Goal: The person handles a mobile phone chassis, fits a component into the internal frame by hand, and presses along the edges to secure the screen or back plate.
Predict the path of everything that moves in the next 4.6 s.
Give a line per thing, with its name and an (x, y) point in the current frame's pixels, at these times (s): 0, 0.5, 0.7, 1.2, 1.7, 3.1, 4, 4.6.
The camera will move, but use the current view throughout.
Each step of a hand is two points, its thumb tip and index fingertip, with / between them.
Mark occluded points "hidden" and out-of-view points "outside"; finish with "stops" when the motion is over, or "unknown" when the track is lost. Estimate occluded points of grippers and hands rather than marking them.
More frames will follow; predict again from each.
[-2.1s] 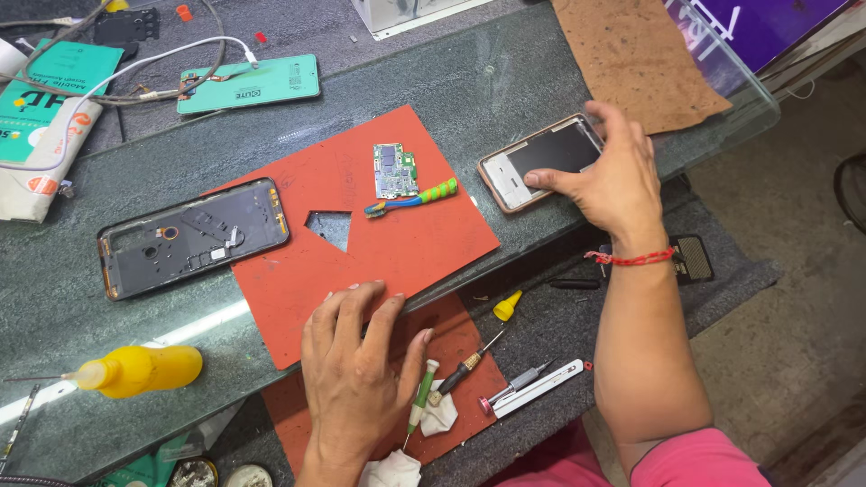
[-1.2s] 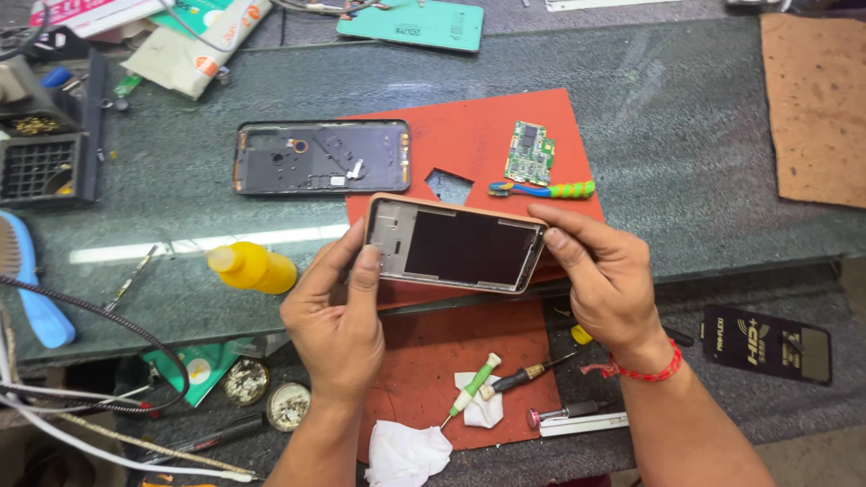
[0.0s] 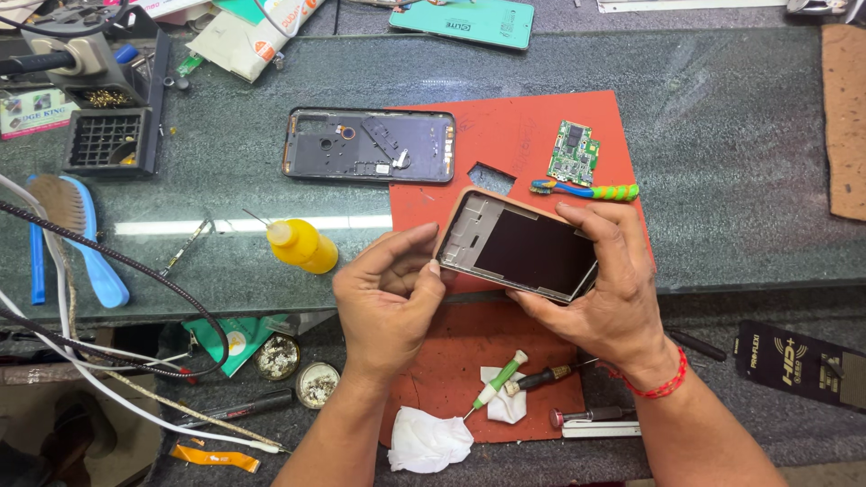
black phone chassis with silver inner frame: (522, 248) (523, 252) (523, 254) (541, 255) (553, 267) (485, 305) (493, 363) (493, 353)
peach-pink phone case: (522, 245) (523, 249) (523, 251) (541, 253) (553, 270) (485, 303) (495, 376) (503, 377)
left hand: (436, 264)/(435, 229) (444, 270)/(440, 240) (445, 271)/(442, 241) (455, 269)/(455, 251) (470, 256)/(461, 250) (496, 324)/(450, 211) (505, 420)/(525, 315) (507, 401)/(533, 312)
right hand: (515, 288)/(562, 207) (521, 285)/(561, 209) (524, 283)/(563, 210) (547, 287)/(571, 204) unknown

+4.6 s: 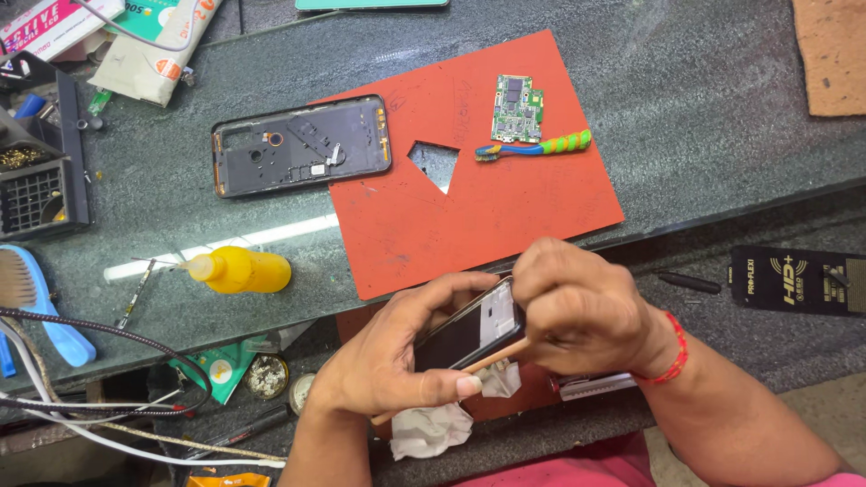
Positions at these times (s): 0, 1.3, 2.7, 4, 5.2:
black phone chassis with silver inner frame: (453, 342) (448, 360) (374, 291) (390, 254) (448, 229)
peach-pink phone case: (467, 365) (502, 392) hidden (717, 103) (717, 103)
left hand: (469, 393)/(495, 289) (458, 425)/(500, 307) (330, 270)/(379, 201) (384, 260)/(367, 205) (428, 274)/(373, 188)
right hand: (504, 334)/(543, 324) (510, 339)/(533, 324) (756, 106)/(762, 99) (487, 292)/(478, 296) (532, 238)/(508, 204)

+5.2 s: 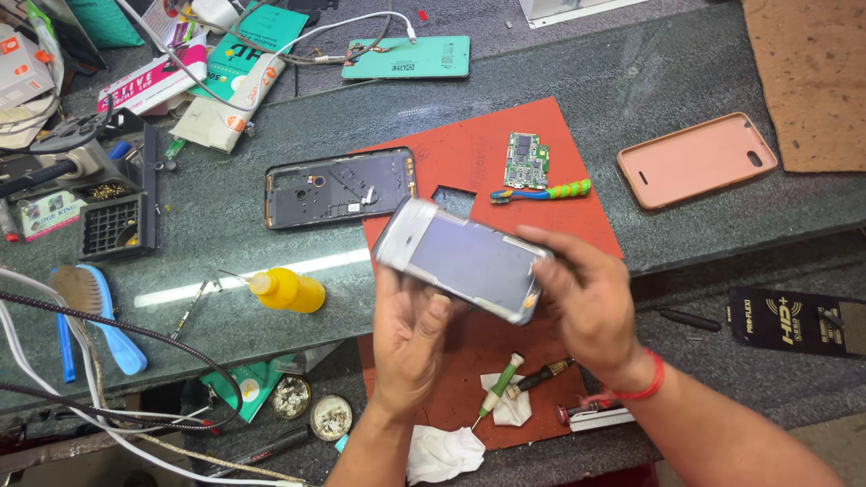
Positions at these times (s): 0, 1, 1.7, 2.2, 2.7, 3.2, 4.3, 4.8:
black phone chassis with silver inner frame: (463, 261) (505, 280) (508, 274) (513, 277) (507, 280) (506, 280) (451, 312) (404, 306)
left hand: (445, 297)/(401, 226) (469, 324)/(487, 290) (459, 321)/(485, 284) (470, 323)/(490, 289) (470, 322)/(487, 293) (475, 337)/(489, 306) (485, 325)/(431, 261) (434, 300)/(381, 273)
right hand: (535, 269)/(514, 242) (509, 314)/(512, 310) (506, 334)/(493, 320) (499, 342)/(491, 327) (507, 333)/(495, 323) (511, 356)/(509, 340) (485, 340)/(483, 316) (509, 312)/(505, 308)

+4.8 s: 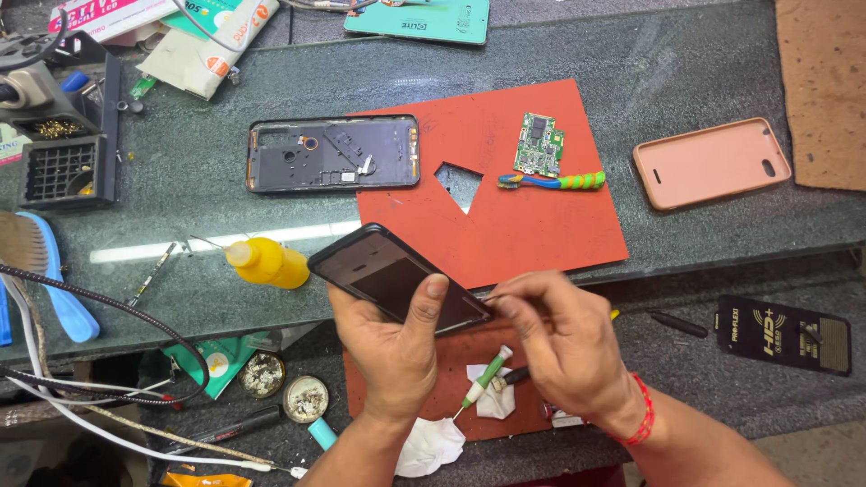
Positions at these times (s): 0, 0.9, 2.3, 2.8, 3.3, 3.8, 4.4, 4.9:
black phone chassis with silver inner frame: (399, 284) (403, 305) (399, 301) (385, 294) (456, 317) (478, 343) stops
left hand: (436, 281)/(377, 246) (409, 314)/(376, 272) (424, 316)/(371, 277) (402, 305)/(365, 270) (454, 289)/(442, 244) (481, 306)/(505, 264) stops
right hand: (510, 300)/(505, 295) (499, 354)/(520, 344) (492, 337)/(509, 334) (466, 350)/(467, 328) (500, 364)/(508, 347) (500, 367)/(498, 359) (474, 391)/(470, 394) (480, 395)/(474, 385)

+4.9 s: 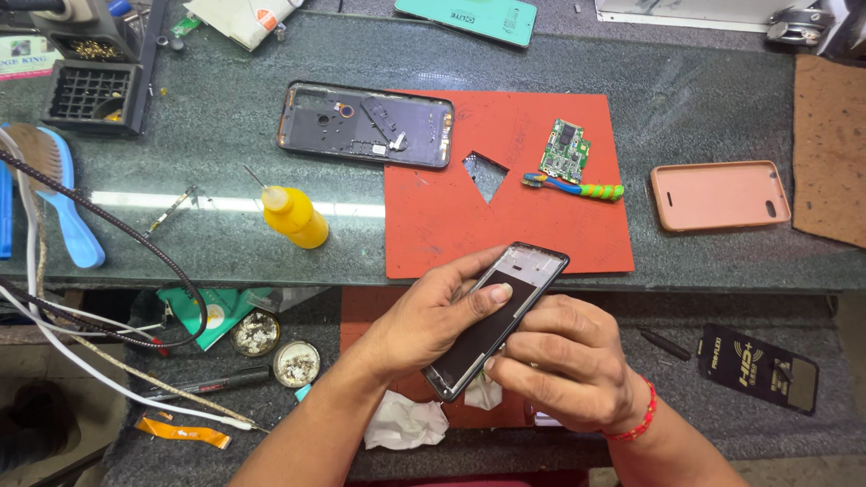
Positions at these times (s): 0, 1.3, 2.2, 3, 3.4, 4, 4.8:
black phone chassis with silver inner frame: (495, 321) (532, 274) (556, 260) (545, 262) (553, 256) (520, 269) (520, 272)
left hand: (500, 290)/(520, 255) (501, 314)/(523, 274) (510, 295)/(526, 275) (511, 316)/(534, 296) (509, 288)/(511, 264) (488, 280)/(486, 262) (493, 286)/(482, 275)
right hand: (494, 373)/(493, 361) (538, 306)/(533, 293) (547, 306)/(544, 292) (548, 315)/(555, 301) (545, 286)/(580, 268) (531, 278)/(552, 256) (532, 286)/(549, 267)

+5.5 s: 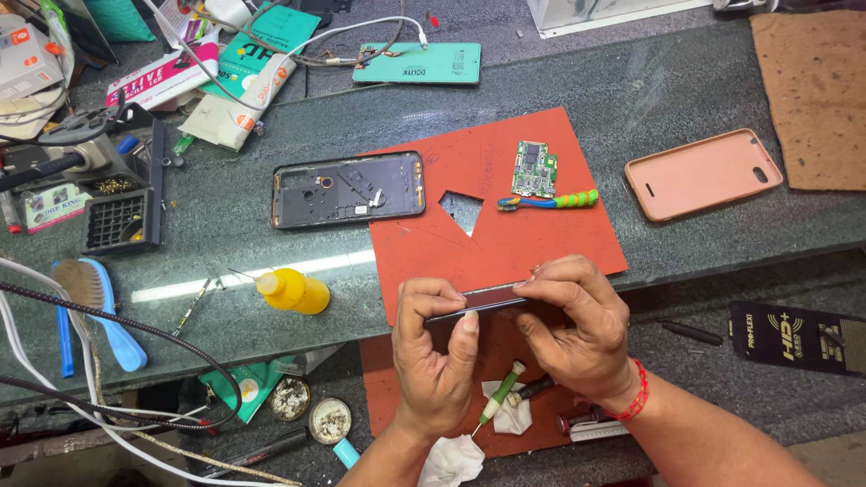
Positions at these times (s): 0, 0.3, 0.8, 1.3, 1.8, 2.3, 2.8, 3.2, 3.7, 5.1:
black phone chassis with silver inner frame: (492, 299) (493, 298) (490, 296) (490, 298) (489, 300) (508, 323) (510, 292) (512, 295) (512, 297) (517, 290)
left hand: (471, 317)/(457, 310) (474, 325)/(456, 312) (469, 326)/(450, 311) (471, 330)/(450, 319) (470, 326)/(452, 325) (514, 365)/(512, 312) (500, 331)/(503, 297) (503, 332)/(506, 299) (503, 330)/(509, 298) (500, 353)/(516, 320)
right hand: (511, 310)/(521, 288) (515, 311)/(523, 291) (513, 311)/(520, 295) (515, 313)/(522, 302) (519, 312)/(524, 306) (532, 315)/(547, 284) (512, 340)/(511, 324) (512, 343)/(509, 327) (517, 337)/(512, 325) (544, 337)/(536, 323)

